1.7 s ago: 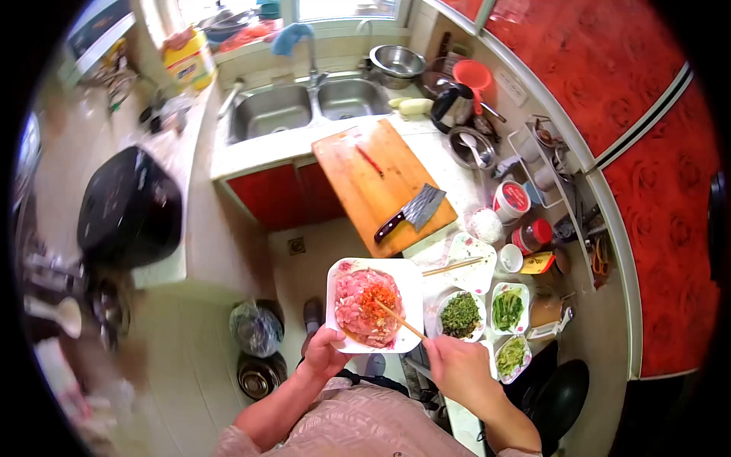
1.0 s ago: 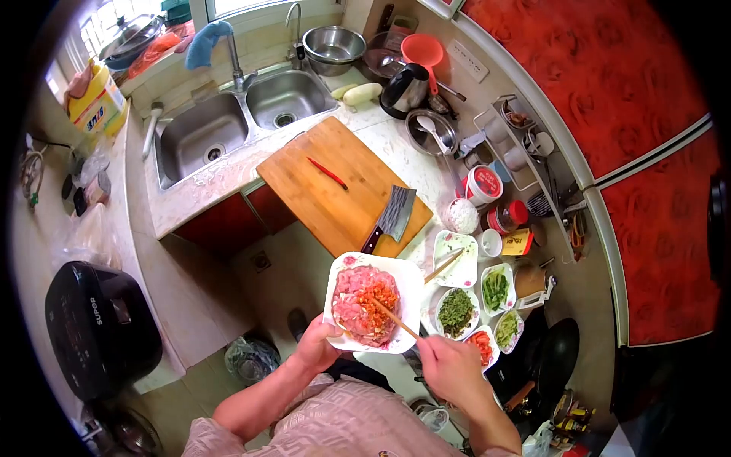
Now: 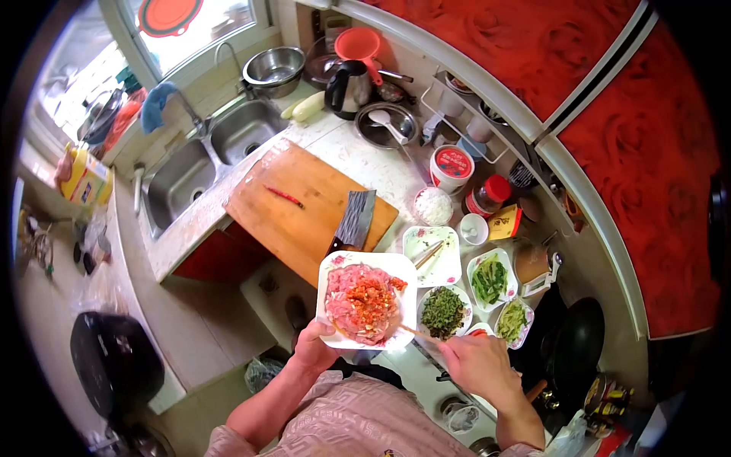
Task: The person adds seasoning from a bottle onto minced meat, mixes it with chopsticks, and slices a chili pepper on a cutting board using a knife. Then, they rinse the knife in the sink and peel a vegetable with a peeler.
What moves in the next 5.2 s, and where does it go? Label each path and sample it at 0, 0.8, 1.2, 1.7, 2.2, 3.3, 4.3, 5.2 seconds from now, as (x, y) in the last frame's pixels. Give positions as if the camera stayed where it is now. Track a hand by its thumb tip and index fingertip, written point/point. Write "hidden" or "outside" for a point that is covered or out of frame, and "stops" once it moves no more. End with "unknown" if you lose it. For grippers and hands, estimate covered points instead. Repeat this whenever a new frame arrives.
white square dish of minced meat: (367, 300) (369, 278) (380, 293) (373, 300) (373, 300) (361, 290) (373, 297) (372, 291)
wooden chopstick: (420, 334) (396, 317) (413, 321) (411, 330) (397, 314) (410, 337) (398, 337) (397, 336)
left hand: (331, 330)/(350, 305) (322, 289)/(350, 273) (330, 305)/(358, 286) (321, 306)/(358, 293) (323, 313)/(352, 296) (318, 297)/(345, 285) (326, 305)/(352, 291) (321, 287)/(353, 282)
right hand: (443, 348)/(454, 357) (404, 330)/(411, 334) (426, 332)/(434, 340) (421, 345)/(431, 356) (400, 330)/(417, 340) (419, 351)/(433, 361) (400, 345)/(407, 348) (401, 346)/(408, 353)

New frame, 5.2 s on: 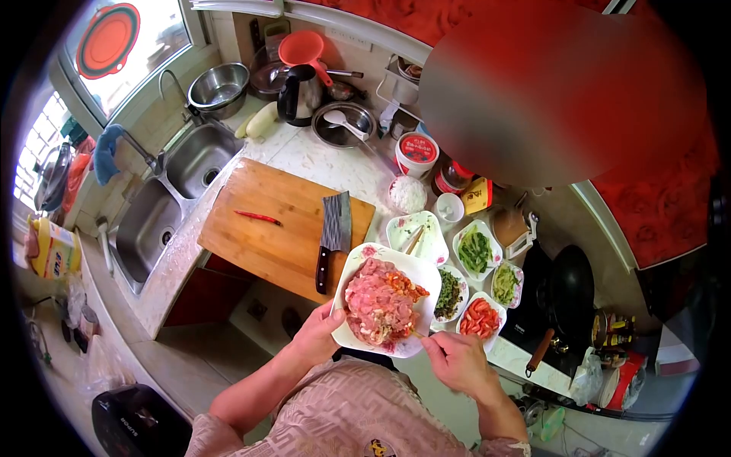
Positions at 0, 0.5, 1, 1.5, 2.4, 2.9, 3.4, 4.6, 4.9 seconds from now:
white square dish of minced meat: (385, 300) (385, 301) (388, 302) (384, 306) (367, 286) (348, 274) (363, 285) (367, 290) (367, 289)
wooden chopstick: (418, 335) (423, 333) (432, 330) (426, 311) (389, 303) (402, 310) (393, 303) (398, 283) (372, 306)
left hand: (339, 310)/(362, 296) (336, 309)/(361, 297) (337, 309)/(362, 299) (343, 319)/(360, 304) (330, 304)/(346, 289) (317, 298)/(332, 276) (328, 302)/(343, 287) (332, 309)/(349, 291) (333, 308)/(350, 290)
right hand: (425, 343)/(431, 347) (431, 341)/(436, 343) (439, 338)/(445, 341) (434, 320)/(444, 327) (400, 316)/(414, 328) (418, 327)/(430, 337) (398, 311)/(409, 325) (407, 297)/(419, 309) (384, 321)/(395, 327)

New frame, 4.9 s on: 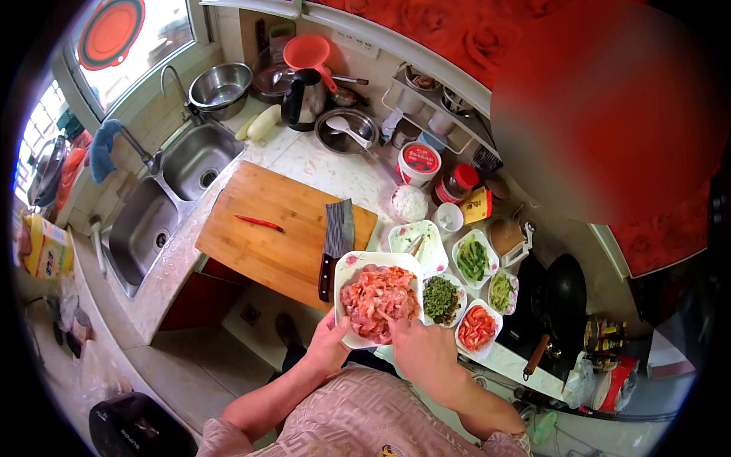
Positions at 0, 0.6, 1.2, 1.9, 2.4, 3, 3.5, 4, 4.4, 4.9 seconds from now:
white square dish of minced meat: (379, 299) (367, 291) (372, 294) (375, 297) (370, 299) (372, 291) (372, 293) stops
wooden chopstick: (386, 315) (416, 321) (404, 320) (392, 326) (398, 320) (407, 323) (418, 298) (412, 328) (394, 337) (384, 337)
left hand: (347, 318)/(360, 299) (332, 313)/(348, 293) (334, 314)/(350, 295) (334, 313)/(356, 299) (335, 321)/(350, 300) (328, 316)/(350, 294) (330, 313)/(351, 296) unknown
right hand: (398, 330)/(408, 336) (425, 331)/(436, 345) (409, 327)/(417, 339) (401, 332)/(411, 342) (405, 326)/(416, 336) (411, 326)/(425, 334) (426, 309)/(439, 318) (423, 340)/(439, 348) (400, 346)/(413, 351) (396, 346)/(411, 353)

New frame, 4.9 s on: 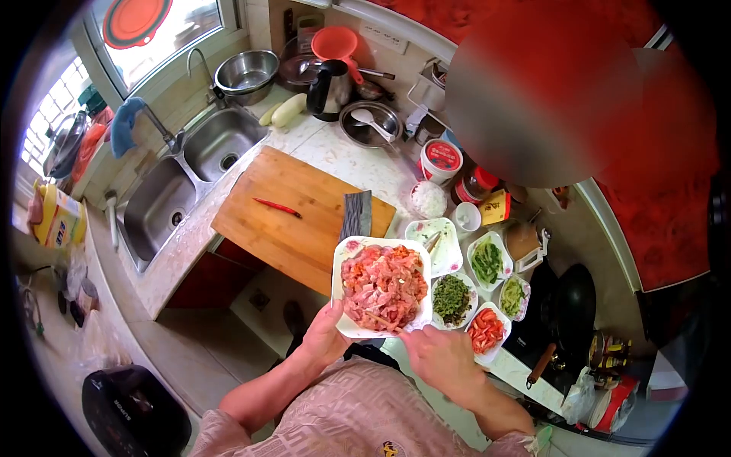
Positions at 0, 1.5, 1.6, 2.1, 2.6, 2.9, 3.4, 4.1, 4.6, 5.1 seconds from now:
wooden chopstick: (394, 328) (417, 311) (416, 310) (394, 314) (393, 301) (424, 306) (416, 309) (412, 309) (441, 287) (415, 298)
right hand: (405, 338)/(419, 347) (425, 324)/(437, 336) (425, 326)/(438, 339) (409, 327)/(423, 338) (413, 308)/(431, 314) (442, 313)/(460, 316) (429, 320)/(440, 323) (438, 328)/(433, 319) (459, 304)/(460, 304) (431, 315)/(434, 316)

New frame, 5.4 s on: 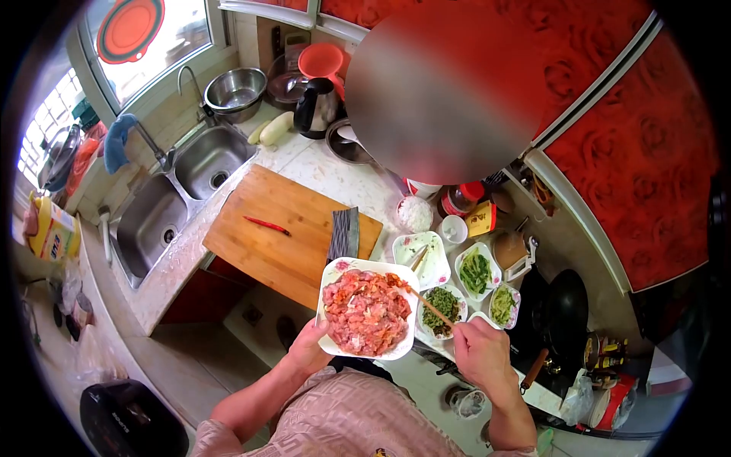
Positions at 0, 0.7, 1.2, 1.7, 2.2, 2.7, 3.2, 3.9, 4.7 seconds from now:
white square dish of minced meat: (367, 308) (370, 312) (369, 311) (360, 305) (359, 296) (358, 288) (364, 292) (368, 300) (380, 306)
wooden chopstick: (440, 314) (441, 313) (443, 315) (438, 303) (417, 324) (383, 324) (382, 333) (423, 322) (396, 320)
left hand: (326, 320)/(349, 305) (327, 321)/(349, 308) (326, 319)/(349, 304) (318, 312)/(343, 297) (320, 307)/(342, 295) (323, 306)/(342, 293) (331, 308)/(347, 292) (335, 314)/(351, 299) (345, 316)/(360, 304)
right hand: (456, 332)/(460, 338) (462, 328)/(466, 330) (469, 328)/(471, 328) (462, 316)/(465, 315) (431, 340)/(437, 341) (391, 347)/(393, 345) (399, 350)/(401, 350) (439, 337)/(442, 340) (419, 346)/(421, 344)

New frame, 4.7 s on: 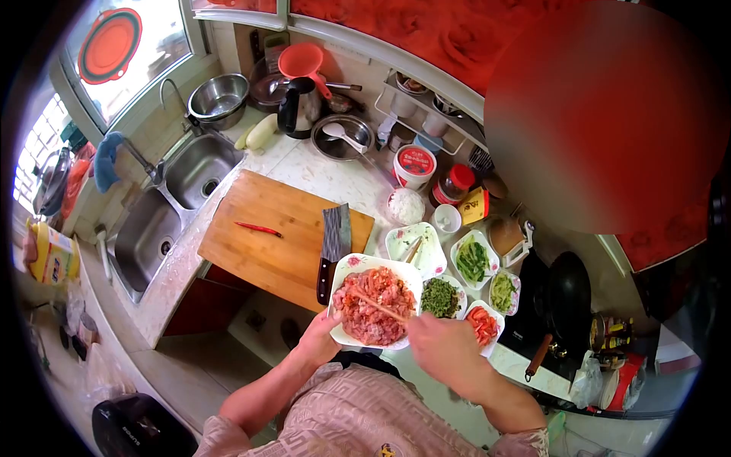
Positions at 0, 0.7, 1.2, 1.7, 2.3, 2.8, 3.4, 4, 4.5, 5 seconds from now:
white square dish of minced meat: (375, 300) (353, 279) (356, 281) (360, 290) (368, 293) (370, 294) (361, 286) (349, 281) (321, 282) (331, 295)
wooden chopstick: (391, 313) (409, 310) (401, 326) (388, 336) (403, 311) (367, 323) (368, 327) (391, 321) (425, 268) (409, 278)
left hand: (340, 313)/(355, 300) (324, 301)/(336, 280) (328, 303)/(339, 284) (329, 309)/(342, 292) (337, 315)/(350, 292) (340, 315)/(351, 295) (326, 307)/(341, 287) (315, 300)/(331, 283) (286, 303)/(302, 283) (298, 316)/(309, 295)
right hand: (416, 338)/(418, 336) (425, 336)/(426, 340) (412, 348)/(413, 355) (409, 360)/(413, 361) (411, 332)/(416, 336) (381, 346)/(386, 345) (378, 339)/(385, 344) (400, 335)/(406, 341) (419, 272)/(421, 280) (415, 263)/(417, 274)

